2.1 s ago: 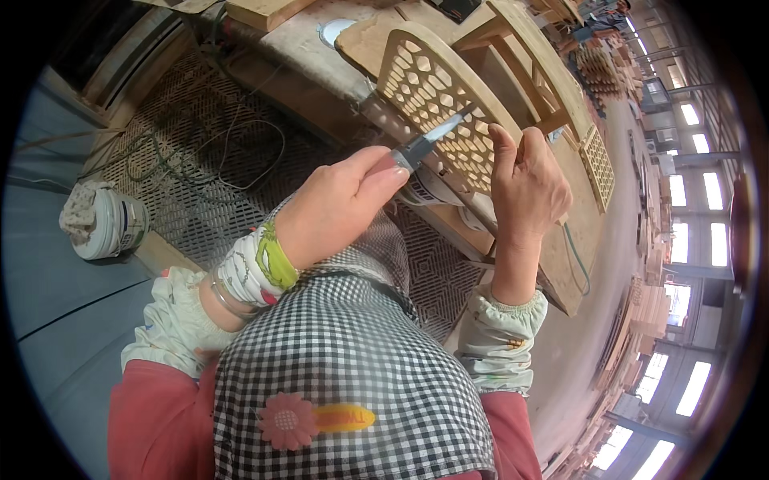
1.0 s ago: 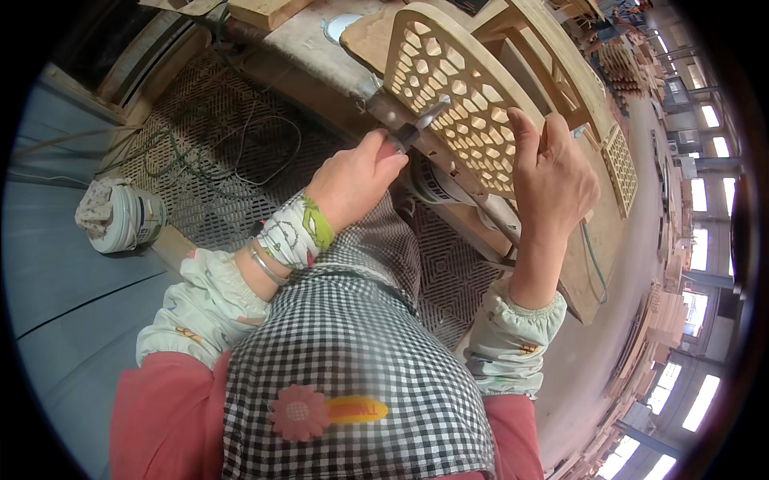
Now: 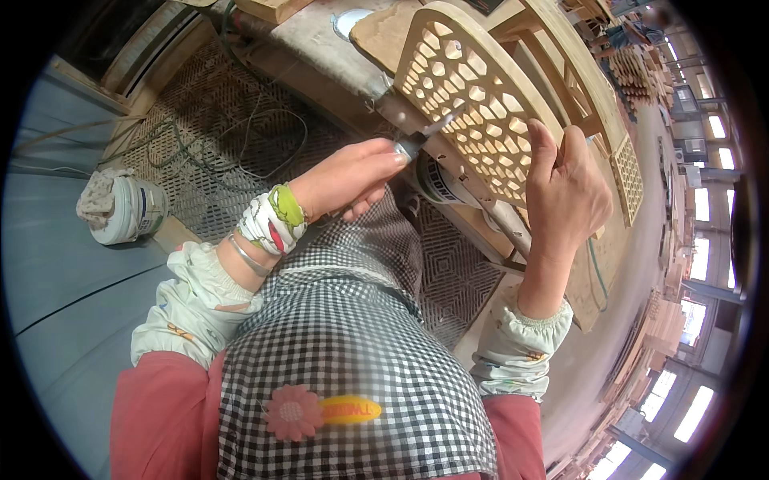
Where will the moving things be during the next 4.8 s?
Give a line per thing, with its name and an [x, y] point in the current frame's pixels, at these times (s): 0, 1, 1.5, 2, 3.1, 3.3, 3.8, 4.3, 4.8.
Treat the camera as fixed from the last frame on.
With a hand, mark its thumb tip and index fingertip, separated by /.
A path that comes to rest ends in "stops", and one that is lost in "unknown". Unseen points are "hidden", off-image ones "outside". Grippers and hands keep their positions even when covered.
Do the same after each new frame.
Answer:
red-handled pneumatic file tool: [405, 150] [403, 150] [402, 154] [403, 158] [364, 122] [369, 118] [370, 120] [365, 124] [375, 113]
left hand: [399, 156]/[397, 173] [401, 171]/[387, 144] [391, 181]/[382, 149] [396, 182]/[385, 155] [363, 139]/[348, 120] [368, 130]/[357, 118] [363, 118]/[372, 136] [356, 128]/[366, 144] [365, 113]/[376, 132]
right hand: [529, 122]/[560, 168] [528, 127]/[561, 174] [516, 136]/[552, 181] [512, 139]/[549, 184] [541, 134]/[555, 135] [541, 136]/[557, 135] [551, 138]/[560, 145] stops

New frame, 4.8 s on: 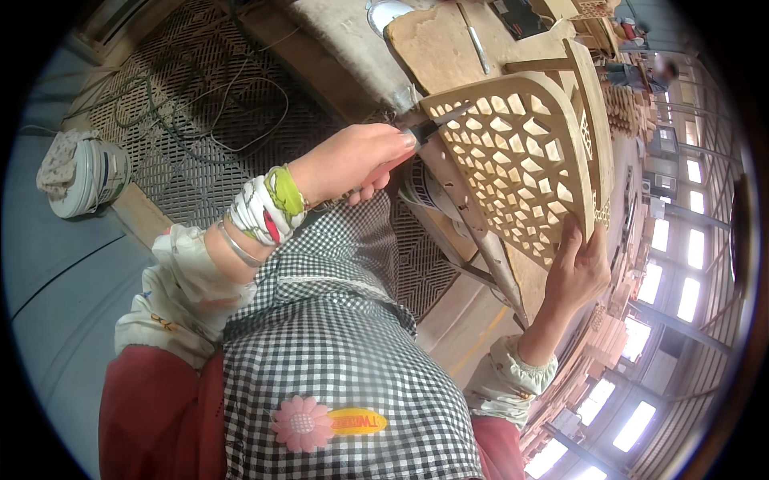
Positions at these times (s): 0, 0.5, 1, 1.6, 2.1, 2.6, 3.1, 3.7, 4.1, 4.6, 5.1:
wooden lattice panel: [514, 164] [513, 166] [514, 163] [515, 162] [515, 166] [512, 162] [522, 158] [539, 165] [533, 173] [539, 176] [538, 178]
red-handled pneumatic file tool: [411, 139] [411, 138] [391, 148] [413, 147] [421, 153] [392, 175] [390, 200] [376, 202] [396, 189] [428, 165] [437, 160]
left hand: [405, 140]/[405, 158] [412, 146]/[407, 150] [383, 152]/[380, 173] [403, 146]/[404, 165] [404, 154]/[413, 165] [392, 184]/[389, 195] [388, 231]/[390, 190] [375, 247]/[373, 185] [396, 218]/[398, 160] [421, 192]/[420, 141] [429, 188]/[425, 145]
right hand: [572, 213]/[575, 216] [573, 212]/[575, 219] [571, 210]/[573, 215] [569, 211]/[572, 221] [571, 212]/[572, 219] [571, 206]/[572, 212] [560, 205]/[573, 228] [563, 195]/[576, 219] stops

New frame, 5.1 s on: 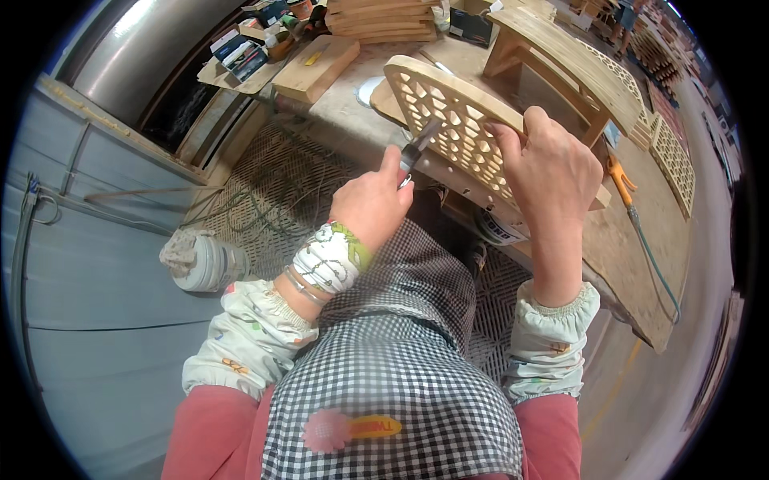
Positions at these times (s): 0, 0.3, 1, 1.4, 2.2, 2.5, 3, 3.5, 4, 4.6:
wooden lattice panel: [457, 126] [457, 124] [458, 129] [452, 134] [475, 146] [483, 150] [482, 153] [498, 148] [491, 153] [489, 160]
red-handled pneumatic file tool: [405, 164] [404, 170] [407, 170] [413, 190] [437, 188] [443, 202] [421, 253] [427, 248] [432, 250] [438, 247]
left hand: [409, 187]/[392, 159] [407, 192]/[390, 158] [411, 192]/[395, 160] [423, 205]/[409, 185] [440, 194]/[450, 188] [445, 216]/[444, 199] [423, 273]/[423, 256] [429, 273]/[430, 257] [433, 275]/[433, 255] [436, 278]/[439, 250]
right hand: [501, 126]/[532, 141] [502, 126]/[533, 141] [511, 131]/[539, 148] [510, 146]/[536, 156] [532, 162]/[556, 172] [540, 154]/[561, 167] [543, 156]/[558, 161] [556, 150]/[573, 162] [545, 163]/[564, 172] [543, 187]/[561, 178]

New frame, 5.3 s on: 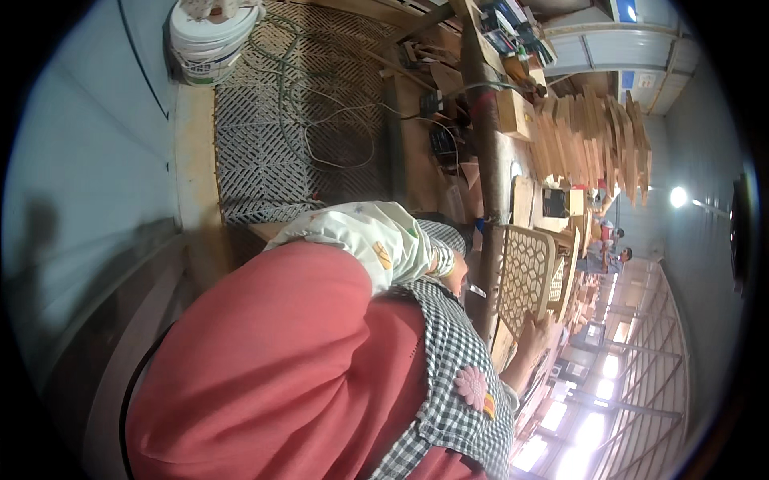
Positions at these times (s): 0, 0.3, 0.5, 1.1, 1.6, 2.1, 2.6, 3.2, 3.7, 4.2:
wooden lattice panel: [526, 278] [523, 279] [524, 285] [544, 279] [554, 275] stops
red-handled pneumatic file tool: [465, 286] [461, 283] [458, 285] [453, 282] [440, 268] [483, 263] [526, 288] stops
left hand: [452, 301]/[455, 284] [449, 301]/[453, 281] [448, 303]/[452, 282] [446, 296]/[440, 278] [438, 281]/[428, 271] [479, 284]/[479, 257] [524, 306]/[523, 279] [531, 304]/[520, 290] stops
right hand: [531, 316]/[541, 313] [527, 313]/[535, 310] [528, 314]/[537, 309] [547, 309]/[554, 306] [562, 302]/[563, 304] [566, 299]/[561, 318] [565, 308]/[560, 326] [559, 308]/[553, 326] stops

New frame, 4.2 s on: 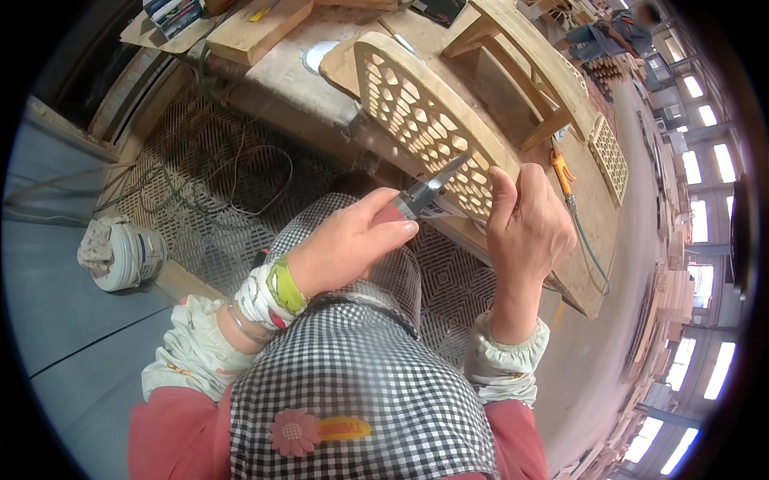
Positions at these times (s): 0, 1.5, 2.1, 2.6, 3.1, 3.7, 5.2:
wooden lattice panel: [430, 124] [466, 80] [481, 83] [490, 75] [491, 81] [489, 87] [477, 90]
red-handled pneumatic file tool: [405, 205] [394, 158] [442, 107] [452, 81] [474, 79] [477, 96] [352, 219]
left hand: [410, 227]/[405, 211] [399, 198]/[386, 134] [447, 131]/[426, 96] [459, 103]/[441, 77] [476, 94]/[453, 72] [476, 115]/[458, 88] [365, 253]/[353, 205]
right hand: [492, 167]/[520, 200] [520, 115]/[538, 120] [530, 105]/[531, 106] [526, 86]/[526, 88] [524, 87]/[529, 87] [530, 96]/[535, 92] [524, 133]/[554, 136]

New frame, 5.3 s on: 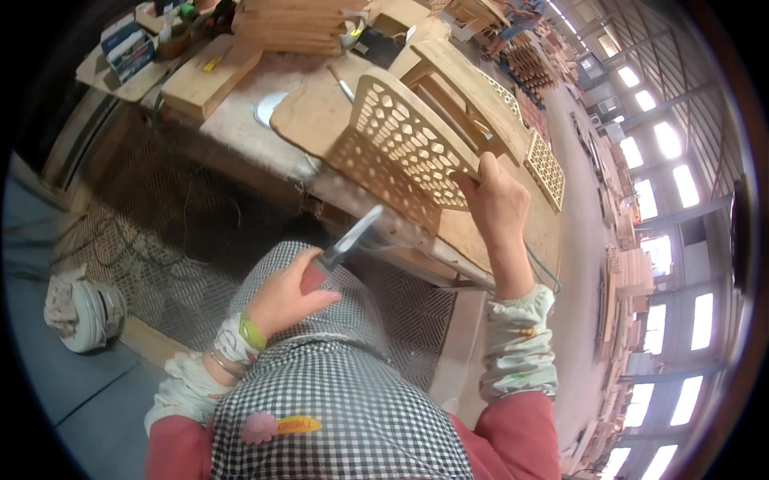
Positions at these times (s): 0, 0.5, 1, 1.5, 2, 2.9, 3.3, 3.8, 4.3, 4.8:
wooden lattice panel: [415, 140] [408, 148] [418, 159] [416, 152] [409, 157] [407, 160] [406, 160] [414, 160] [421, 162] [425, 158]
red-handled pneumatic file tool: [321, 266] [384, 222] [387, 208] [384, 227] [393, 219] [375, 231] [374, 223] [361, 234] [366, 212] [359, 206]
left hand: [335, 297]/[318, 251] [394, 246]/[383, 212] [399, 234]/[387, 204] [399, 250]/[378, 215] [401, 233]/[397, 211] [382, 245]/[379, 230] [384, 237]/[378, 218] [367, 243]/[366, 240] [370, 222]/[358, 199] [364, 208]/[365, 212]
right hand: [458, 177]/[485, 177] [453, 182]/[483, 187] [453, 166]/[479, 168] [452, 184]/[482, 184] [450, 196]/[480, 195] [450, 195]/[482, 200] [451, 200]/[483, 206] [461, 194]/[495, 197] [466, 195]/[496, 197] [453, 196]/[479, 191]

